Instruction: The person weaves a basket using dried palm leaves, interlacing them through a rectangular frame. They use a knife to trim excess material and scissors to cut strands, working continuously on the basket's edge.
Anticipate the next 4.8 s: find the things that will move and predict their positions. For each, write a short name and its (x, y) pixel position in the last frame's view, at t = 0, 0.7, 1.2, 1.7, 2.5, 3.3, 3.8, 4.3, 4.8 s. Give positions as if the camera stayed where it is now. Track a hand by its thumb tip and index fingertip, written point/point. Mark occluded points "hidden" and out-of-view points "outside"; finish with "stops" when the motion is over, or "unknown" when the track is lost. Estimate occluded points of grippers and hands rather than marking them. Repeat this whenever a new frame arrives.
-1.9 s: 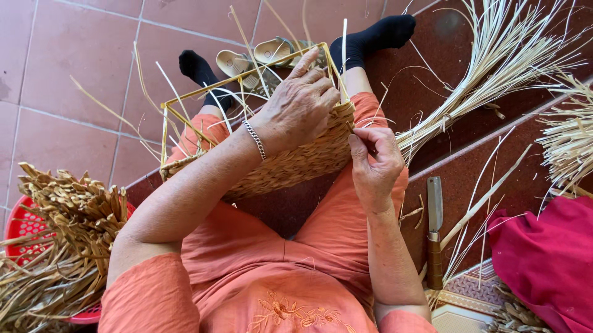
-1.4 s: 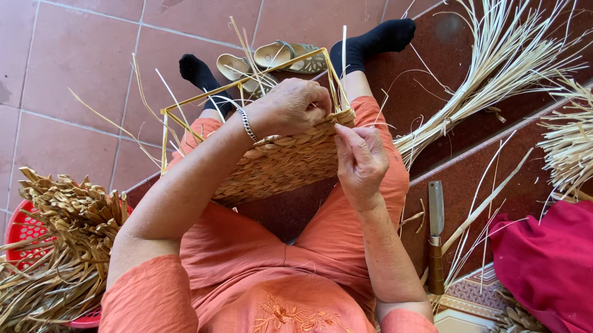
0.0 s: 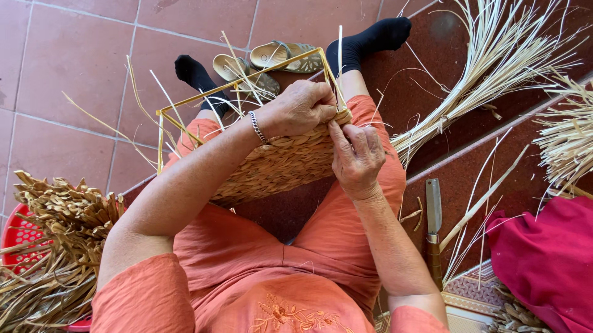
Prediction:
left hand: (334, 110)/(328, 109) (328, 116)/(335, 115) (326, 120)/(333, 117) (332, 131)/(331, 109) (334, 116)/(327, 114) (338, 116)/(335, 116) (332, 123)/(336, 120) (333, 121)/(331, 122) (332, 113)/(326, 115)
right hand: (338, 133)/(332, 121) (339, 130)/(343, 125) (338, 125)/(344, 125) (345, 137)/(352, 132) (334, 130)/(336, 124) (339, 137)/(336, 126) (340, 137)/(335, 126) (336, 132)/(344, 124) (342, 125)/(348, 129)

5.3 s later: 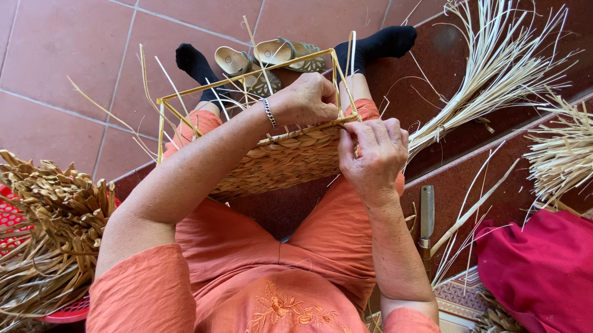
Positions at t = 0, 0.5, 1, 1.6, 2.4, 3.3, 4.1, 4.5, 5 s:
woven basket on rectangular frame: (264, 142) (261, 141) (259, 138) (263, 144) (262, 143) (265, 139) (267, 127) (268, 123) (268, 121)
flat dried palm leaf strip: (343, 119) (338, 118) (341, 116) (358, 144) (375, 129) (342, 75) (335, 69) (339, 70) (335, 92)
left hand: (335, 113)/(327, 114) (331, 108)/(325, 107) (330, 106)/(336, 103) (338, 124)/(343, 120) (340, 125)/(349, 105) (342, 103)/(343, 96) (329, 103)/(350, 89) (330, 74)/(338, 63) (345, 87)/(348, 82)
right hand: (344, 128)/(349, 125) (345, 125)/(349, 128) (347, 124)/(356, 123) (366, 153)/(370, 152) (341, 121)/(349, 114) (343, 120)/(349, 117) (350, 110)/(354, 105) (351, 113)/(355, 111) (350, 112)/(361, 111)

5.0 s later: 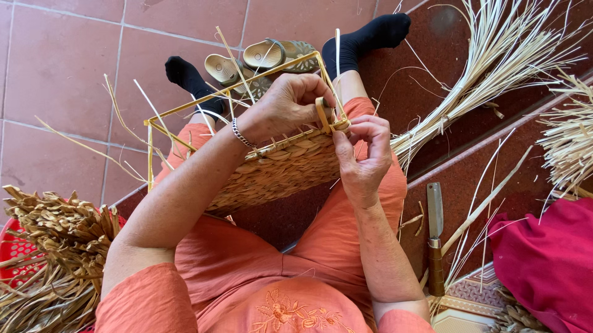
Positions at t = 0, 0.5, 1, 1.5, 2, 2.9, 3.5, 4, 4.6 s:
flat dried palm leaf strip: (322, 113) (325, 116) (327, 123) (331, 121) (330, 124) (334, 129) (347, 142) (358, 154) (346, 157)
left hand: (331, 107)/(334, 101) (336, 118)/(334, 109) (339, 124)/(338, 117) (338, 121)/(341, 116) (341, 131)/(341, 131) (342, 132)/(342, 133) (329, 133)/(334, 134) (328, 144)/(339, 131) (339, 144)/(337, 135)
right hand: (339, 133)/(350, 132) (341, 132)/(357, 127) (342, 135)/(359, 130) (344, 135)/(355, 135) (347, 136)/(355, 134) (343, 142)/(346, 144) (363, 154)/(368, 155) (374, 170)/(377, 164) (345, 171)/(352, 174)

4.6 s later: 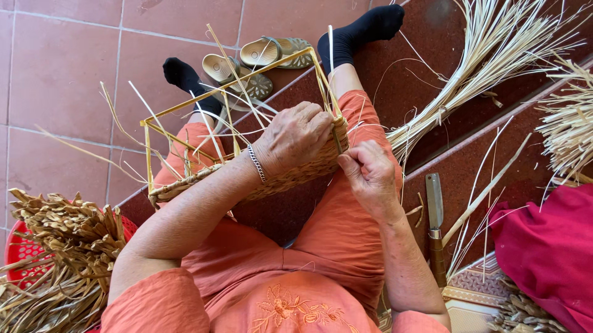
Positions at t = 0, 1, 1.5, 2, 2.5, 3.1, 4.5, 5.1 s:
flat dried palm leaf strip: (338, 143) (324, 95) (322, 103) (325, 107) (328, 110) (326, 112) (325, 117) (322, 118)
left hand: (330, 130)/(328, 122) (323, 96)/(326, 60) (319, 90)/(320, 82) (326, 108)/(330, 102) (330, 113)/(333, 108) (329, 116)/(336, 111) (327, 113)/(330, 106) (326, 113)/(332, 107)
right hand: (337, 157)/(345, 160) (336, 118)/(351, 109) (336, 121)/(353, 110) (335, 121)/(351, 114) (335, 122)/(349, 118) (334, 125)/(341, 123) (336, 130)/(340, 118) (315, 150)/(322, 148)

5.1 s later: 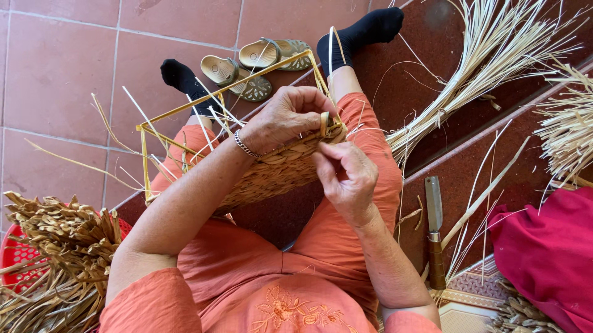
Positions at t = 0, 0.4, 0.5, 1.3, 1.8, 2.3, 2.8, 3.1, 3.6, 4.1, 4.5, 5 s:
flat dried palm leaf strip: (324, 125) (330, 125) (329, 124) (332, 125) (350, 135) (355, 145) (339, 136) (332, 140) (319, 145) (331, 143) (330, 138) (326, 150)
left hand: (328, 120)/(334, 114) (331, 121)/(332, 115) (330, 119)/(331, 113) (334, 119)/(333, 115) (325, 134)/(337, 116) (333, 132)/(335, 121) (327, 114)/(320, 115) (328, 111)/(322, 108) (325, 129)/(331, 108) (330, 113)/(325, 116) (320, 110)/(317, 112) (324, 124)/(324, 115)
right hand: (318, 157)/(324, 155) (353, 132)/(358, 126) (342, 133)/(349, 126) (338, 133)/(346, 130) (363, 141)/(366, 144) (376, 161)/(383, 160) (344, 151)/(345, 154) (329, 155)/(334, 157) (313, 156)/(320, 158) (330, 160)/(334, 162) (332, 155)/(333, 159) (321, 167)/(328, 166)

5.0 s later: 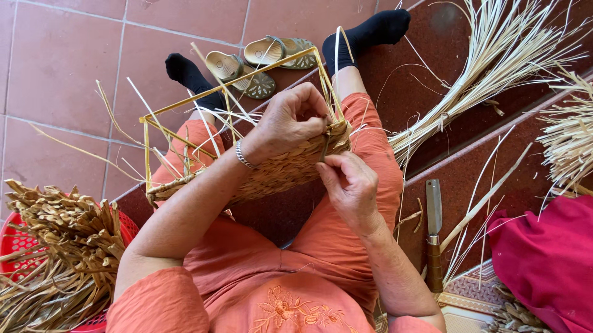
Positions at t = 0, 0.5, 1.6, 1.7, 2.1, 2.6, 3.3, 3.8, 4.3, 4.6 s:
flat dried palm leaf strip: (325, 147) (324, 146) (328, 104) (326, 104) (315, 109) (327, 79) (328, 93) (323, 107) (325, 110) (325, 112)
left hand: (323, 121)/(324, 112) (323, 127)/(329, 105) (325, 122)/(325, 118) (325, 121)/(324, 119) (324, 119)/(323, 117) (326, 102)/(320, 68) (321, 88)/(332, 70) (322, 101)/(330, 93) (331, 112)/(333, 105) (334, 115)/(336, 109)
right hand: (319, 164)/(327, 163) (319, 161)/(326, 161) (341, 124)/(339, 113) (336, 128)/(338, 117) (338, 130)/(345, 132) (330, 128)/(341, 127) (330, 130)/(338, 123) (329, 128)/(336, 127) (332, 129)/(337, 131) (334, 126)/(346, 128)

